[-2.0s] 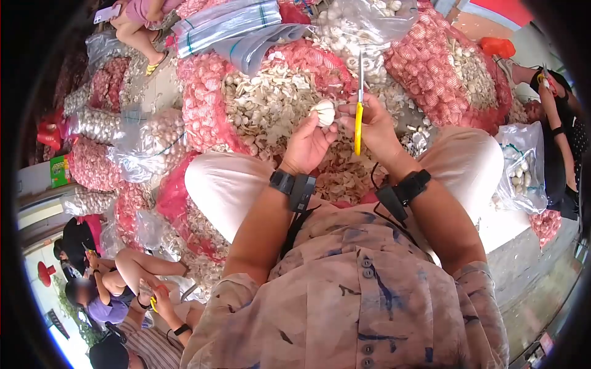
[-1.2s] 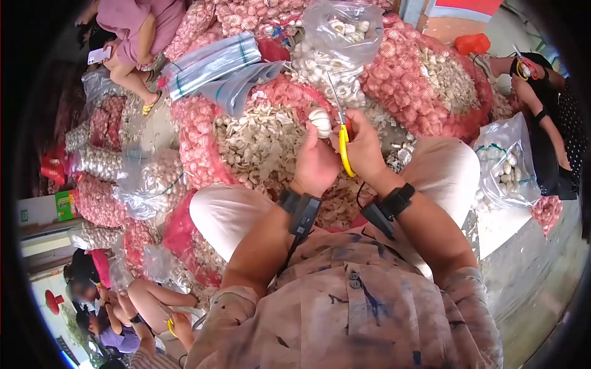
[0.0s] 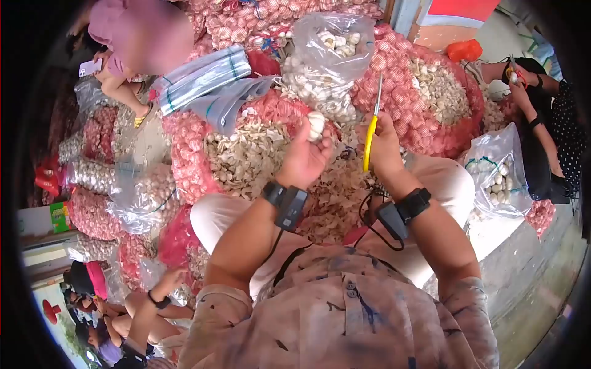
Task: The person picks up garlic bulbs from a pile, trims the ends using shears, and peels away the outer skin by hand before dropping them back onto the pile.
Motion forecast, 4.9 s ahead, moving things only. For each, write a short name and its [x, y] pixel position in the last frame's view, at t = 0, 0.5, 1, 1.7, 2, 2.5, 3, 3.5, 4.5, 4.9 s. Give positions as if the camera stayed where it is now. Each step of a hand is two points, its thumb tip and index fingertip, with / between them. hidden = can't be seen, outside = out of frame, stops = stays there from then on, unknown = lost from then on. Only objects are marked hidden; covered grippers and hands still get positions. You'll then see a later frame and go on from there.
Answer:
yellow and red handled shears: [374, 120] [386, 97] [355, 83] [318, 83] [329, 85] [337, 88] [342, 93] [335, 96] [336, 109] [344, 102]
large white garlic bulb: [315, 125] [335, 40] hidden hidden hidden hidden hidden hidden hidden hidden
left hand: [303, 119]/[319, 119] [322, 32]/[336, 40] [299, 169]/[294, 167] [322, 206]/[316, 185] [324, 207]/[324, 183] [365, 195]/[361, 176] [324, 213]/[316, 209] [347, 195]/[347, 187] [317, 191]/[315, 188] [323, 190]/[317, 189]
right hand: [361, 128]/[368, 119] [371, 95]/[370, 96] [343, 87]/[342, 85] [306, 92]/[306, 91] [315, 94]/[316, 91] [323, 98]/[325, 95] [330, 101]/[330, 99] [321, 105]/[324, 102] [322, 119]/[326, 112] [329, 112]/[332, 107]

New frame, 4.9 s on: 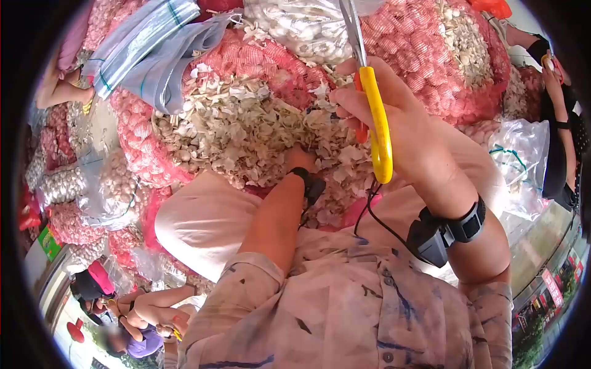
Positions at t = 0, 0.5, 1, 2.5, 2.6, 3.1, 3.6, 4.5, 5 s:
yellow and red handled shears: [367, 74] [340, 70] [295, 153] [312, 195] [317, 185] [330, 162] [316, 168] [335, 185] [317, 186]
small garlic piece: hidden [309, 146] [280, 170] [292, 199] [297, 193] [283, 184] [285, 193] [289, 208] [292, 201]
left hand: [312, 152]/[304, 150] [309, 149]/[310, 139] [287, 178]/[283, 162] [284, 204]/[290, 182] [290, 202]/[296, 180] [280, 194]/[285, 161] [296, 200]/[293, 170] [298, 202]/[285, 187] [299, 201]/[294, 185]
right hand: [339, 96]/[340, 77] [315, 97]/[318, 73] [288, 175]/[287, 144] [295, 223]/[287, 186] [301, 215]/[294, 179] [311, 186]/[312, 152] [297, 194]/[304, 157] [306, 217]/[304, 176] [302, 202]/[305, 168]

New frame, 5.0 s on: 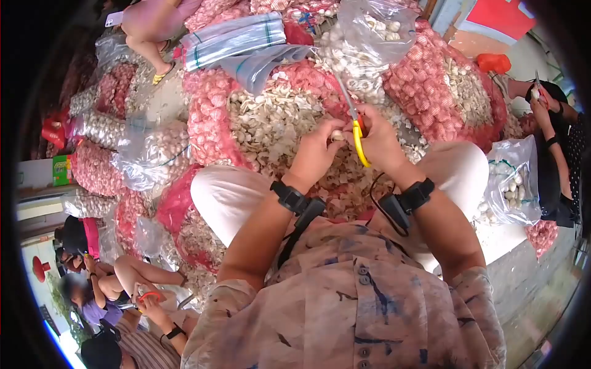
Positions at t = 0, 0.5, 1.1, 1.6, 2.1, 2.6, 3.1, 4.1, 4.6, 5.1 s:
yellow and red handled shears: [356, 124] [370, 111] [355, 129] [380, 108] [410, 99] [419, 88] [382, 80] [384, 83] [375, 90] [356, 111]
small garlic piece: [337, 136] [336, 133] [340, 134] [335, 123] [369, 53] hidden hidden hidden hidden hidden
left hand: [340, 141]/[341, 125] [339, 138]/[336, 129] [341, 140]/[340, 130] [333, 127]/[332, 118] [368, 48]/[366, 49] [336, 77]/[341, 78] [345, 189]/[342, 176] [330, 174]/[331, 160] [331, 132]/[335, 141] [335, 143]/[333, 119]
right hand: [344, 134]/[351, 111] [360, 122]/[368, 107] [347, 133]/[354, 115] [362, 118]/[370, 104] [393, 98]/[398, 94] [403, 84]/[406, 83] [366, 83]/[369, 81] [369, 86]/[370, 86] [358, 97]/[363, 87] [341, 120]/[349, 108]

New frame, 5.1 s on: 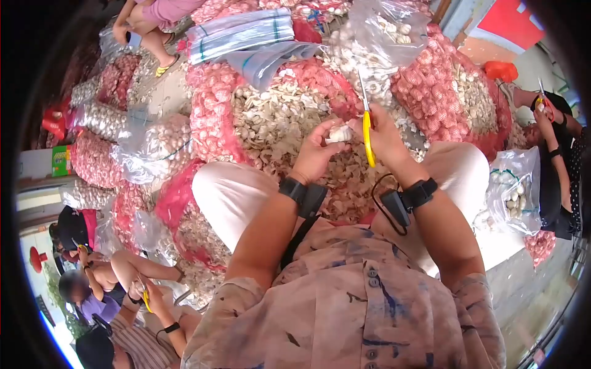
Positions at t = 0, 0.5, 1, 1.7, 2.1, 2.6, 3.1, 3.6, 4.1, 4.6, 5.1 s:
yellow and red handled shears: [367, 114] [359, 132] [344, 144] [354, 125] [341, 146] [343, 145] [350, 134] [342, 148] [340, 149] stops
white garlic bulb: [340, 134] [325, 148] [327, 156] [329, 138] [301, 119] [306, 124] [308, 129] [302, 129] [307, 127] [302, 123] [308, 130]
left hand: [343, 145]/[342, 120] [333, 156]/[330, 133] [338, 162]/[334, 139] [334, 150]/[331, 126] [300, 126]/[300, 107] [304, 129]/[309, 116] [322, 139]/[311, 114] [315, 138]/[305, 114] [318, 135]/[308, 115] [313, 132]/[300, 110] [320, 140]/[305, 119]
right hand: [351, 123]/[359, 111] [344, 145]/[350, 130] [338, 151]/[340, 133] [342, 136]/[343, 118] [342, 158]/[339, 131] [343, 152]/[340, 129] [344, 147]/[347, 130] [344, 159]/[344, 135] [343, 158]/[345, 144] [332, 166]/[338, 164] [340, 163]/[342, 146]

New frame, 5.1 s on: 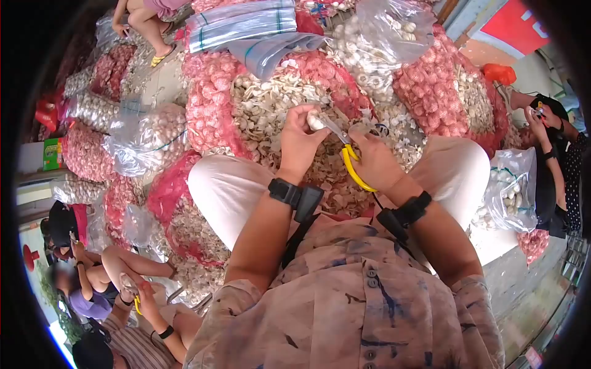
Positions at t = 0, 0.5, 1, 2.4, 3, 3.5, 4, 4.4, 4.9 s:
yellow and red handled shears: [348, 144] [351, 144] [354, 140] [359, 124] [359, 122] [386, 111] [358, 129] [365, 123] [379, 115]
white garlic bulb: [317, 120] [318, 117] [316, 114] [337, 131] [346, 138] [339, 127] [345, 143] [348, 134] [350, 140]
left hand: [329, 130]/[314, 108] [327, 129]/[318, 106] [324, 125]/[316, 103] [341, 140]/[339, 117] [340, 135]/[348, 127] [326, 122]/[340, 114] [339, 130]/[343, 129] [354, 144]/[353, 120] [349, 152]/[354, 129]
right hand: [349, 154]/[351, 138] [351, 152]/[354, 138] [354, 148]/[356, 134] [346, 135]/[353, 119] [353, 137]/[353, 118] [372, 121]/[381, 106] [353, 138]/[358, 120] [354, 136]/[358, 120] [364, 127]/[369, 113]

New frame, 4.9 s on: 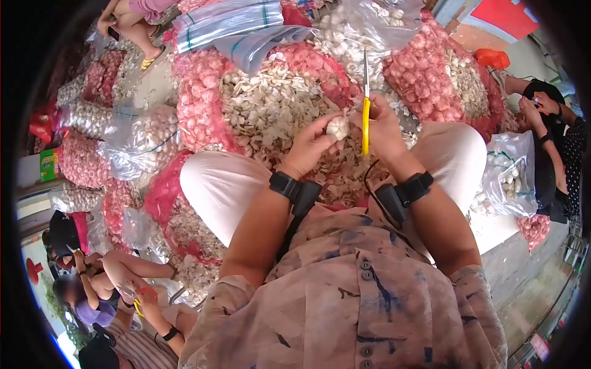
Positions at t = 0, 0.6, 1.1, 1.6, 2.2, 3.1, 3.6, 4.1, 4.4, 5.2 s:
yellow and red handled shears: [367, 101] [357, 108] [352, 114] [364, 107] [351, 115] [355, 112] [361, 111] [366, 105] [358, 113] [367, 109]
white garlic bulb: [338, 127] [340, 127] [335, 121] [331, 116] [337, 124] stops
left hand: [338, 140]/[342, 116] [339, 139]/[344, 114] [341, 135]/[338, 108] [336, 127]/[334, 102] [343, 139]/[341, 109] [344, 137]/[344, 115] [342, 136]/[340, 112] [343, 134]/[338, 110] [346, 138]/[340, 115] [345, 138]/[335, 115]
right hand: [352, 114]/[356, 99] [347, 121]/[356, 106] [346, 128]/[352, 107] [353, 114]/[361, 99] [347, 125]/[352, 108] [346, 127]/[355, 106] [348, 122]/[355, 109] [350, 119]/[359, 104] [347, 127]/[353, 111] [350, 124]/[357, 111]

